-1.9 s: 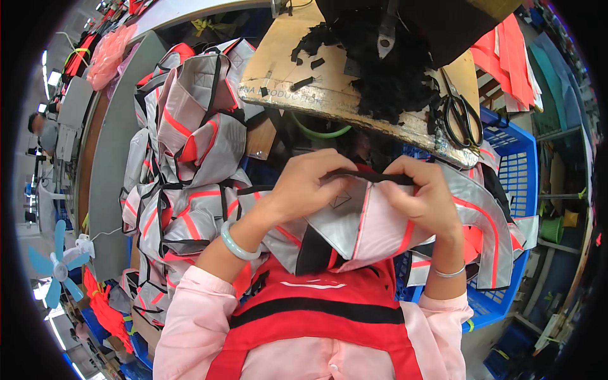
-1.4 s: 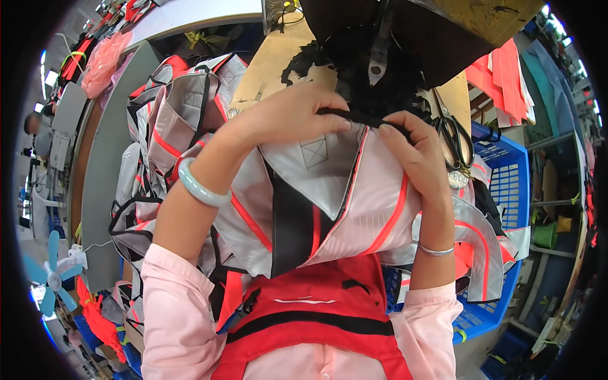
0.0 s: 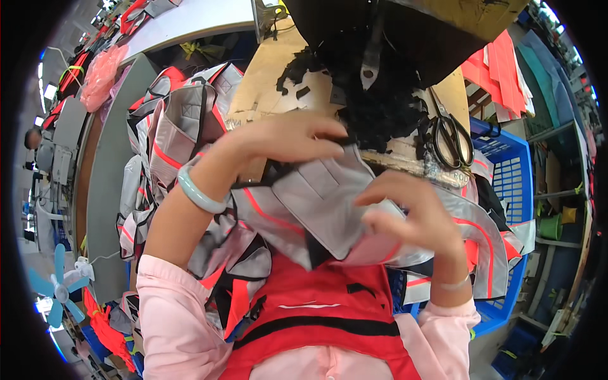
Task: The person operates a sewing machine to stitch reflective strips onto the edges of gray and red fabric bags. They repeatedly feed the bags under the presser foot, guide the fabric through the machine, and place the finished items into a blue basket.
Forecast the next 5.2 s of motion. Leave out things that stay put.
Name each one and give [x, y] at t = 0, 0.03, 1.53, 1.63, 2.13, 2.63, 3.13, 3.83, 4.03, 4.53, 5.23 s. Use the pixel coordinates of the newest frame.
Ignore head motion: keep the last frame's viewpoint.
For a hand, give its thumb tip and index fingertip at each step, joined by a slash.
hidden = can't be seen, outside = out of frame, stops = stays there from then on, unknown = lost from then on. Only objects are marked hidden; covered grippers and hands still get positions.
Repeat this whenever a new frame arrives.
black-handled scissors: [447, 128] [447, 128] [447, 128] [447, 128] [447, 128] [443, 121] [451, 144] [367, 221] [372, 215] [450, 127] [446, 125]
gray and red fabric panel: [318, 204] [318, 208] [369, 199] [371, 195] [376, 235] [347, 276] stops
gray and red fabric panel: hidden hidden [289, 169] [290, 166] [281, 173] [308, 223] [305, 224] [313, 232] [314, 219] [309, 177] [310, 203]
left hand: [336, 151]/[339, 133] [340, 167]/[346, 147] [322, 75]/[301, 98] [320, 71]/[302, 95] [287, 106]/[288, 99] [318, 191]/[324, 177] [332, 177]/[335, 167] [351, 185]/[352, 176] [346, 173]/[345, 170] [346, 92]/[342, 85] [357, 154]/[365, 146]
right hand: [372, 202]/[369, 185] [356, 236]/[353, 210] [382, 104]/[382, 107] [382, 98]/[383, 101] [395, 149]/[394, 147] [455, 134]/[464, 126] [457, 167]/[465, 148] [346, 249]/[375, 215] [357, 241]/[380, 221] [454, 143]/[467, 135] [347, 182]/[344, 169]

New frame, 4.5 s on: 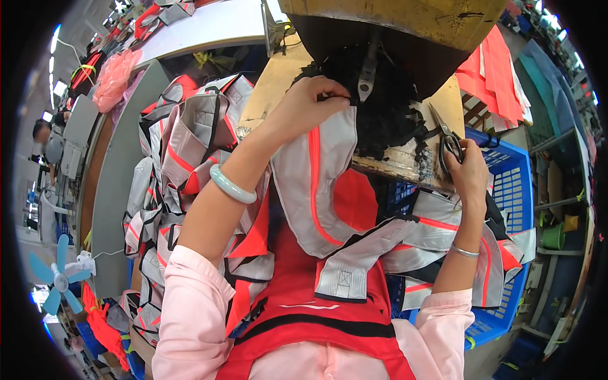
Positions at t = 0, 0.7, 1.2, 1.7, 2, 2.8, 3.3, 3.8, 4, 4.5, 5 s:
gray and red fabric panel: [313, 180] [313, 203] [378, 223] [369, 215] [369, 195] [360, 168] hidden hidden hidden hidden hidden
gray and red fabric panel: hidden hidden [253, 214] [316, 218] [309, 173] [312, 139] [324, 201] [358, 203] [352, 210] [377, 195] [386, 184]
gray and red fabric panel: hidden hidden hidden hidden hidden hidden [257, 194] [273, 239] [267, 249] [286, 202] [283, 182]
left hand: [347, 105]/[345, 98] [356, 159]/[363, 152] [364, 205]/[366, 189] [337, 190]/[337, 173] [338, 144]/[336, 137] [338, 108]/[336, 100] [354, 177]/[352, 162] [328, 234]/[332, 222] [314, 234]/[313, 218] [330, 151]/[325, 143] [335, 120]/[327, 114]
right hand: [450, 153]/[463, 145] [348, 186]/[345, 175] [389, 210]/[405, 181] [380, 184]/[380, 179] [379, 145]/[377, 146] [378, 106]/[372, 110] [331, 253]/[331, 228] [358, 237]/[360, 233] [361, 234]/[364, 228] [386, 155]/[388, 154] [386, 121]/[386, 119]

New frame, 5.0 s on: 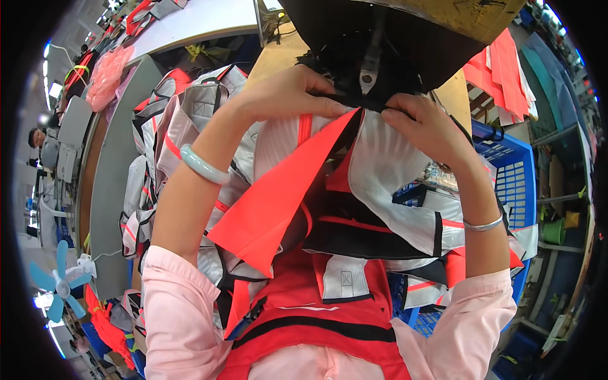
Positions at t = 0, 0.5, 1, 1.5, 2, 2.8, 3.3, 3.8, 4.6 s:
gray and red fabric panel: [389, 180] [396, 178] [461, 285] [472, 252] [476, 256] [479, 263] stops
gray and red fabric panel: [280, 180] [275, 169] [275, 225] [295, 238] [301, 239] [346, 272] [346, 233] [348, 267] [367, 197]
gray and red fabric panel: hidden hidden hidden hidden hidden [233, 244] [247, 224] [279, 254] [299, 173]
left hand: [336, 113]/[326, 106] [320, 75]/[312, 78] [301, 205]/[297, 193] [317, 226]/[314, 212] [316, 229]/[315, 219] [335, 273]/[342, 253] [358, 227]/[353, 219] [331, 214]/[340, 203] [346, 113]/[341, 110]
right hand: [391, 115]/[391, 113] [401, 100]/[401, 100] [582, 276]/[584, 263] [388, 239]/[393, 224] [430, 284]/[438, 274] [380, 283]/[379, 275] [363, 230]/[375, 203] [367, 227]/[368, 213] [378, 119]/[377, 122]

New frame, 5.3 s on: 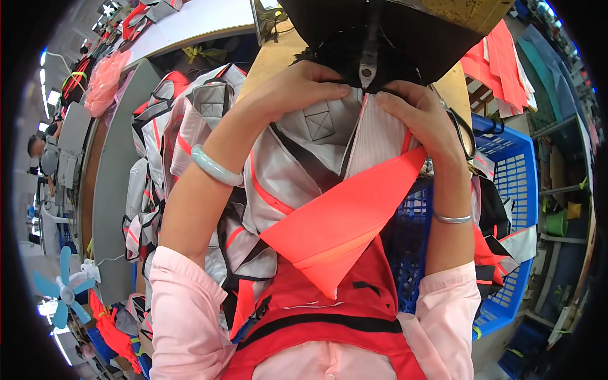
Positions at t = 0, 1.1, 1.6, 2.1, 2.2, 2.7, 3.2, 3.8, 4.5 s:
gray and red fabric panel: [299, 157] [384, 248] [380, 201] [382, 187] [383, 188] [422, 251] hidden hidden hidden
gray and red fabric panel: hidden [307, 230] [300, 176] [302, 166] [300, 165] [355, 216] [373, 242] [372, 186] [373, 165]
gray and red fabric panel: hidden hidden hidden hidden hidden hidden [319, 237] [305, 169] [308, 142]
left hand: [347, 93]/[340, 88] [328, 190]/[313, 166] [328, 115]/[314, 102] [331, 96]/[319, 87] [324, 92]/[312, 84] [380, 211]/[353, 217] [323, 207]/[336, 190] [335, 124]/[326, 118] [340, 99]/[336, 94]
right hand: [382, 98]/[380, 98] [398, 176]/[397, 170] [383, 110]/[384, 112] [386, 95]/[385, 95] [390, 90]/[389, 92] [339, 242]/[340, 229] [378, 215]/[383, 207] [385, 125]/[387, 123] [383, 98]/[383, 100]

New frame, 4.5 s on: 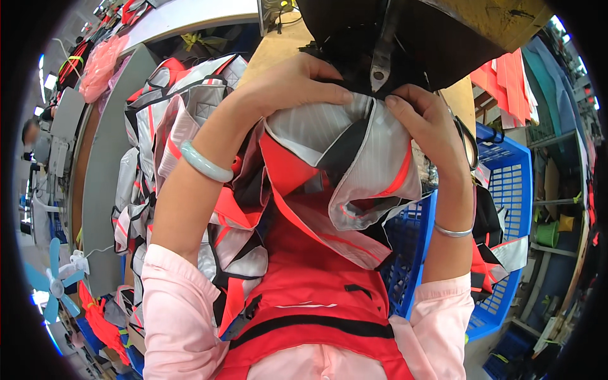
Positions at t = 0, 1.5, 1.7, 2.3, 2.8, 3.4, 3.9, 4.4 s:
gray and red fabric panel: [309, 142] [325, 267] [328, 279] [311, 265] [297, 355] [395, 285] [396, 247] [392, 186]
gray and red fabric panel: hidden [268, 189] [253, 210] [191, 231] [230, 326] [283, 249] [308, 223] [301, 175]
left hand: [346, 100]/[342, 93] [294, 219]/[308, 204] [267, 208]/[283, 198] [242, 251]/[220, 238] [264, 331]/[259, 313] [274, 289]/[303, 274] [339, 189]/[328, 177] [340, 120]/[325, 110]
right hand: [392, 102]/[391, 104] [328, 243]/[333, 240] [327, 240]/[331, 235] [286, 257]/[288, 252] [314, 358]/[324, 360] [340, 305]/[353, 300] [408, 191]/[406, 187] [393, 118]/[392, 130]

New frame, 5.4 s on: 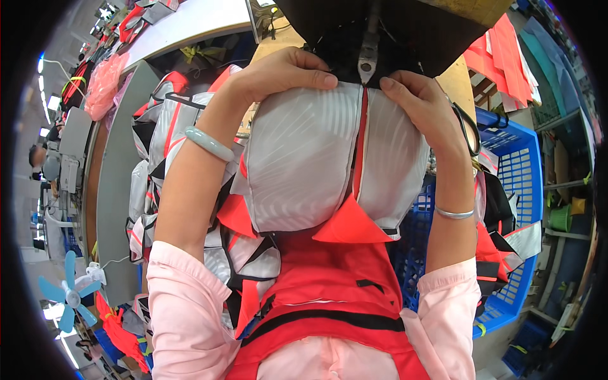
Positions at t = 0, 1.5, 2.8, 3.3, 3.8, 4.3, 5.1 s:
gray and red fabric panel: [389, 161] [515, 224] [494, 204] stops
gray and red fabric panel: [299, 161] [344, 245] [376, 244] [378, 185] [371, 172] [367, 167] [379, 268]
gray and red fabric panel: hidden [284, 208] [313, 228] [304, 174] [307, 155] [309, 145] [340, 219]
left hand: [335, 85]/[329, 86] [344, 298]/[343, 290] [352, 210]/[354, 192] [355, 127]/[349, 122] [347, 101]/[344, 97] [357, 90]/[351, 82] [369, 190]/[375, 178]

